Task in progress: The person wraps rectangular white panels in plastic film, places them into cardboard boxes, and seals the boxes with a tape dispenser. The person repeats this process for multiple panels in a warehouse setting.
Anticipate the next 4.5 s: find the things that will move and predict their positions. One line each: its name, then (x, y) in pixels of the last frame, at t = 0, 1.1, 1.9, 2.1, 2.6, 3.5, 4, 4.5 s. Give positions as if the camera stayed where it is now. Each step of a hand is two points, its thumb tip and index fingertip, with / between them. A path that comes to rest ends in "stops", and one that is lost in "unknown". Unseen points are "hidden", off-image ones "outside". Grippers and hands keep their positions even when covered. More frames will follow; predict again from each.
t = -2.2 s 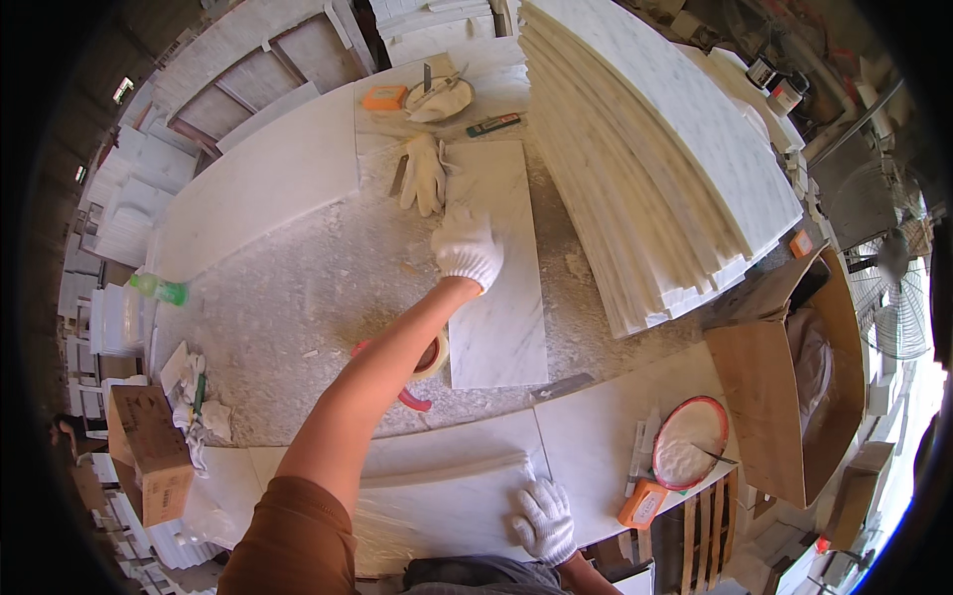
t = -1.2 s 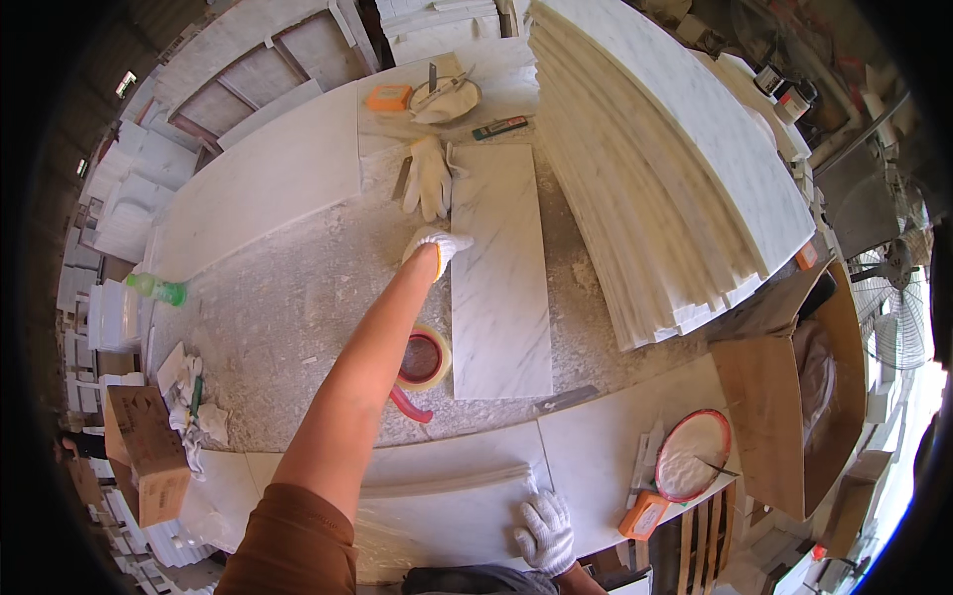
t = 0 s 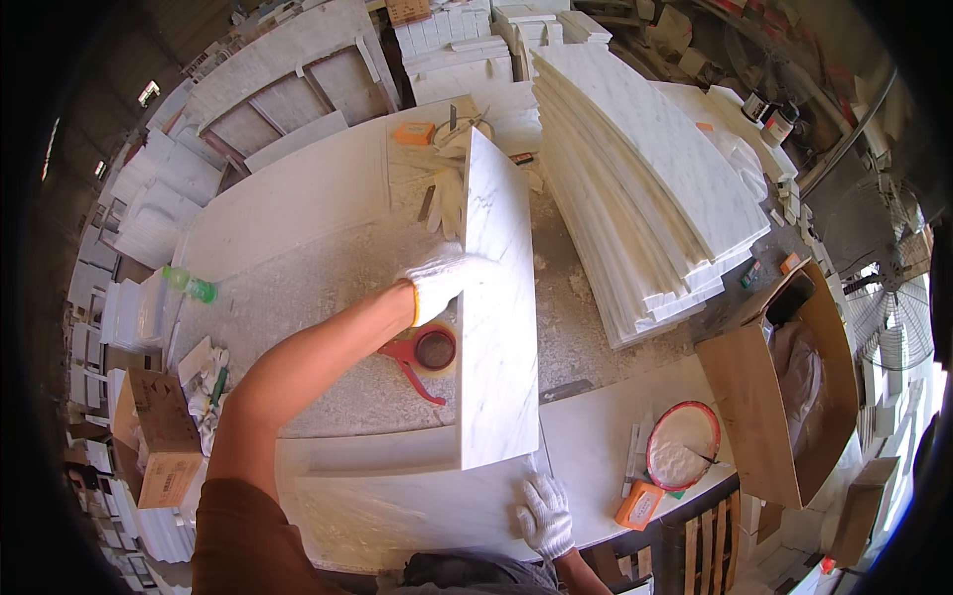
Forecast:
white marble panel: (499, 297) (421, 487) (425, 487) (430, 495) (424, 492) (414, 485) (423, 485) (413, 481)
left hand: (496, 274)/(494, 278) (406, 525)/(426, 510) (429, 474)/(416, 446) (431, 480)/(417, 453) (321, 482)/(301, 465) (298, 474)/(297, 466) (315, 480)/(305, 466) (313, 466)/(301, 444)
right hand: (520, 509)/(525, 485) (548, 485)/(553, 465) (553, 480)/(557, 458) (554, 484)/(558, 462) (551, 482)/(560, 461) (524, 493)/(543, 467) (536, 487)/(550, 467) (515, 585)/(548, 579)

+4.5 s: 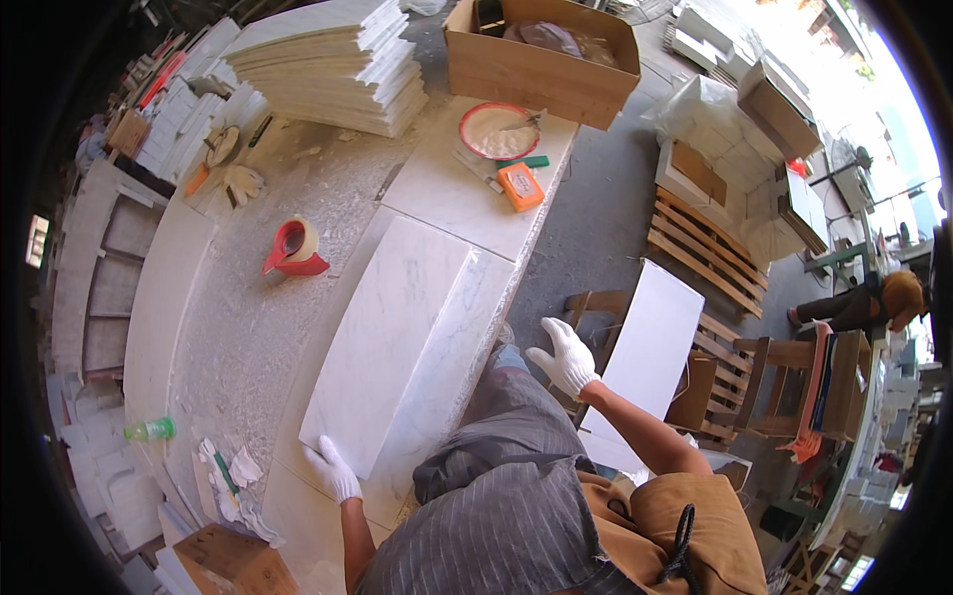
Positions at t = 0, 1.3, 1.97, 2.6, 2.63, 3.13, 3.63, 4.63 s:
long white cardboard box: (643, 357) (636, 369) (640, 370) (371, 291) (339, 398) (337, 372) (370, 340) (319, 339)
left hand: (320, 440)/(303, 441) (298, 435)/(286, 443) (306, 432)/(294, 439) (324, 438)/(273, 441) (326, 442)/(269, 447) (386, 437)/(347, 423) (415, 424)/(406, 406) (324, 368)/(293, 343)
right hand: (536, 350)/(552, 320) (632, 434)/(646, 432) (653, 429)/(661, 426) (593, 336)/(581, 320) (554, 327)/(536, 314) (445, 292)/(424, 295) (481, 295)/(470, 290) (386, 296)/(351, 277)

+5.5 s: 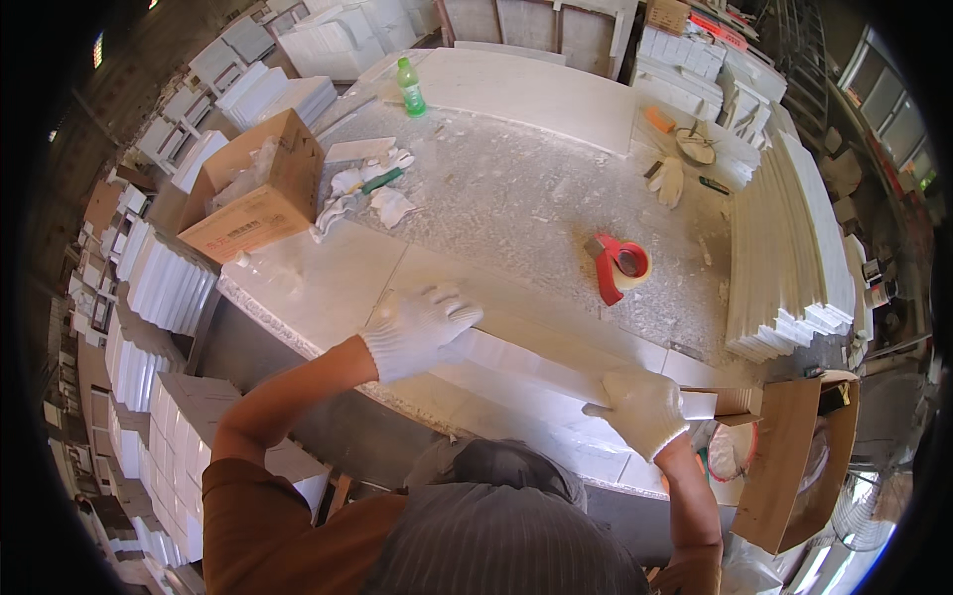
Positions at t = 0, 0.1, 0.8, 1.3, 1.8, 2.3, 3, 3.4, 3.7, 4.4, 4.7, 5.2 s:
plastic-wrapped stack of white panels: (512, 401) (512, 401) (512, 401) (512, 401) (512, 401) (512, 401) (512, 401) (512, 401) (512, 401) (512, 401) (526, 386) (519, 397)
long white cardboard box: (536, 372) (546, 368) (561, 359) (570, 328) (560, 322) (558, 344) (570, 343) (566, 345) (560, 354) (605, 237) stops
left hand: (459, 342)/(473, 310) (499, 354)/(512, 315) (509, 361)/(519, 314) (519, 319)/(546, 291) (534, 328)/(548, 311) (505, 340)/(518, 297) (510, 329)/(505, 300) (503, 331)/(507, 295) (496, 346)/(507, 312) (515, 299)/(518, 267) (479, 296)/(462, 302) (478, 305)/(457, 312)
right hand: (580, 403)/(593, 374) (591, 402)/(607, 365) (668, 411)/(675, 367) (697, 362)/(697, 337) (662, 373)/(677, 345) (630, 374)/(636, 344) (739, 393)/(736, 361) (718, 400)/(726, 362) (694, 400)/(707, 378) (673, 380)/(697, 362) (631, 406)/(644, 408) (640, 398)/(650, 402)

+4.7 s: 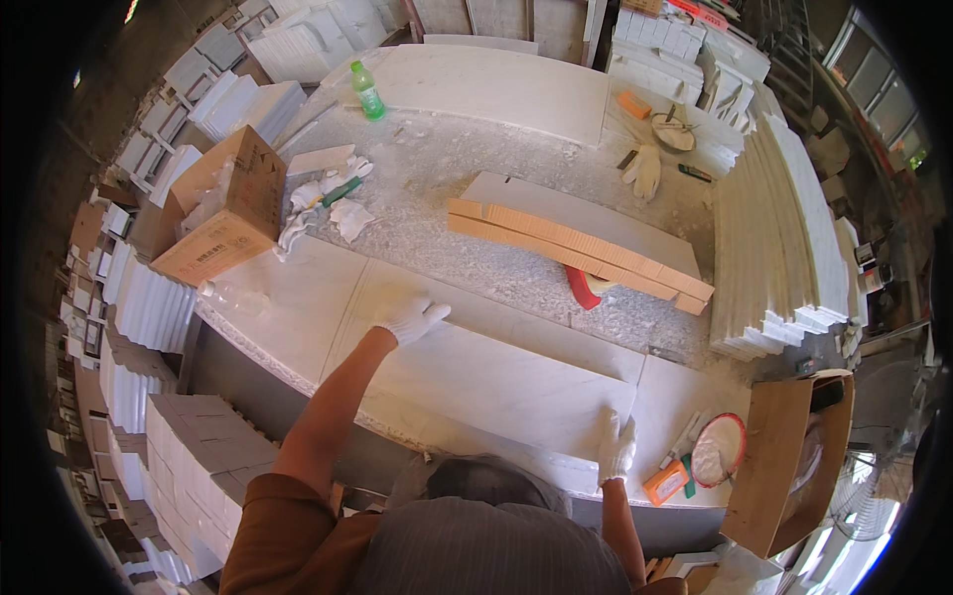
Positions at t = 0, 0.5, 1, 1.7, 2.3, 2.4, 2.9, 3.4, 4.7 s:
white marble panel: (503, 384) (493, 399) (477, 448) (479, 445) (483, 417) (488, 415) hidden hidden hidden
plastic-wrapped stack of white panels: (499, 399) (488, 416) (481, 447) (482, 447) (481, 434) (484, 435) (488, 403) (488, 406) (495, 397)
left hand: (445, 307)/(430, 312) (444, 318)/(424, 323) (372, 408)/(373, 407) (375, 449)/(386, 448) (378, 370)/(378, 399) (385, 368)/(382, 398) (373, 334)/(379, 341) (374, 329)/(368, 327) (571, 282)/(578, 241)
right hand: (611, 416)/(625, 415) (619, 408)/(631, 409) (596, 416)/(611, 405) (598, 425)/(614, 410) (614, 441)/(597, 449) (616, 443)/(600, 455) (635, 413)/(608, 426) (652, 415)/(661, 395) (696, 410)/(675, 384)

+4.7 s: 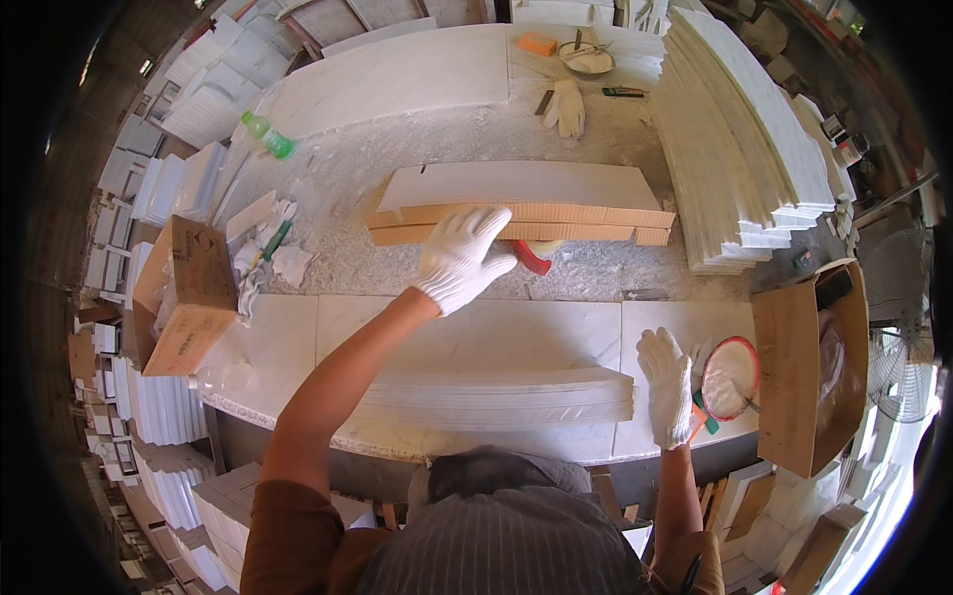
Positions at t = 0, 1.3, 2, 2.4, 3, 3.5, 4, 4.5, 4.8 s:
long white cardboard box: (521, 201) (529, 186) (470, 390) (499, 379) (494, 416) (499, 390) (500, 413) (485, 386) (487, 384)
left hand: (508, 258)/(501, 213) (400, 323)/(413, 326) (338, 452)/(320, 414) (357, 396)/(339, 378) (351, 406)/(339, 392) (349, 396)/(341, 386) (337, 406)/(333, 398) (333, 403)/(332, 397) (243, 393)/(254, 369)
right hand: (687, 356)/(659, 328) (669, 351)/(710, 305) (684, 379)/(692, 356) (664, 370)/(672, 351) (671, 391)/(678, 374) (675, 388)/(681, 370) (695, 405)/(692, 382) (691, 380)/(686, 359) (713, 388)/(706, 368)

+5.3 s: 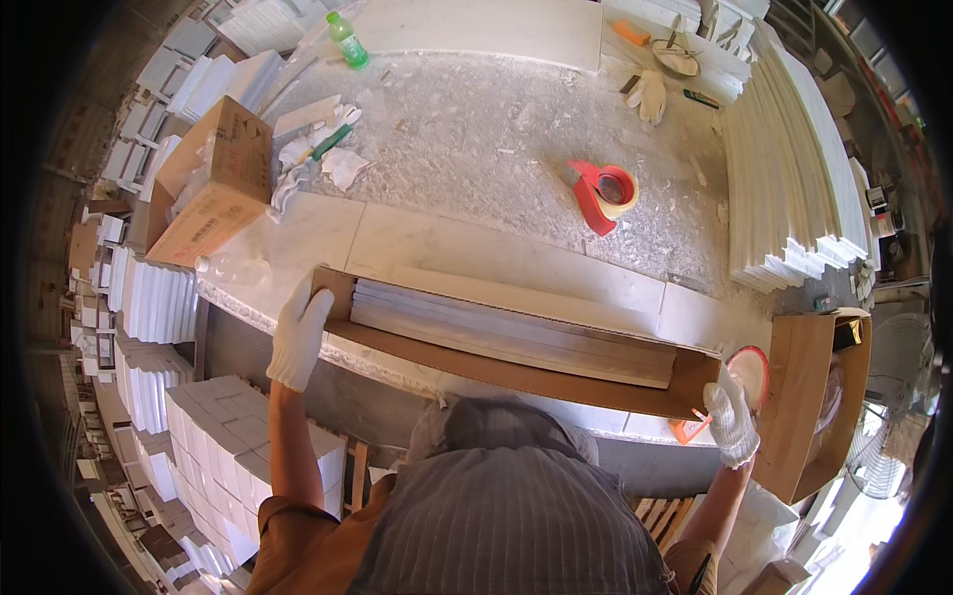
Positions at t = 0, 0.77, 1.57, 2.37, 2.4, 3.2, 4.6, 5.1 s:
long white cardboard box: (509, 339) (518, 336) (524, 341) (508, 329) (503, 332) (557, 339) (502, 332) (493, 335)
red tape dispenser: (603, 193) (603, 193) (603, 193) (603, 193) (603, 193) (603, 193) (605, 192) (539, 341)
left hand: (324, 293)/(326, 269) (372, 300)/(367, 297) (460, 316)/(449, 313) (397, 265)/(378, 239) (388, 264)/(368, 240) (457, 290)/(452, 283) (468, 287)/(458, 292) (466, 292)/(454, 293)
right hand: (711, 387)/(705, 361) (655, 355)/(660, 322) (652, 389)/(665, 350) (621, 393)/(638, 319) (625, 395)/(644, 322) (634, 392)/(696, 351) (609, 201)/(612, 194) (558, 380)/(542, 324)

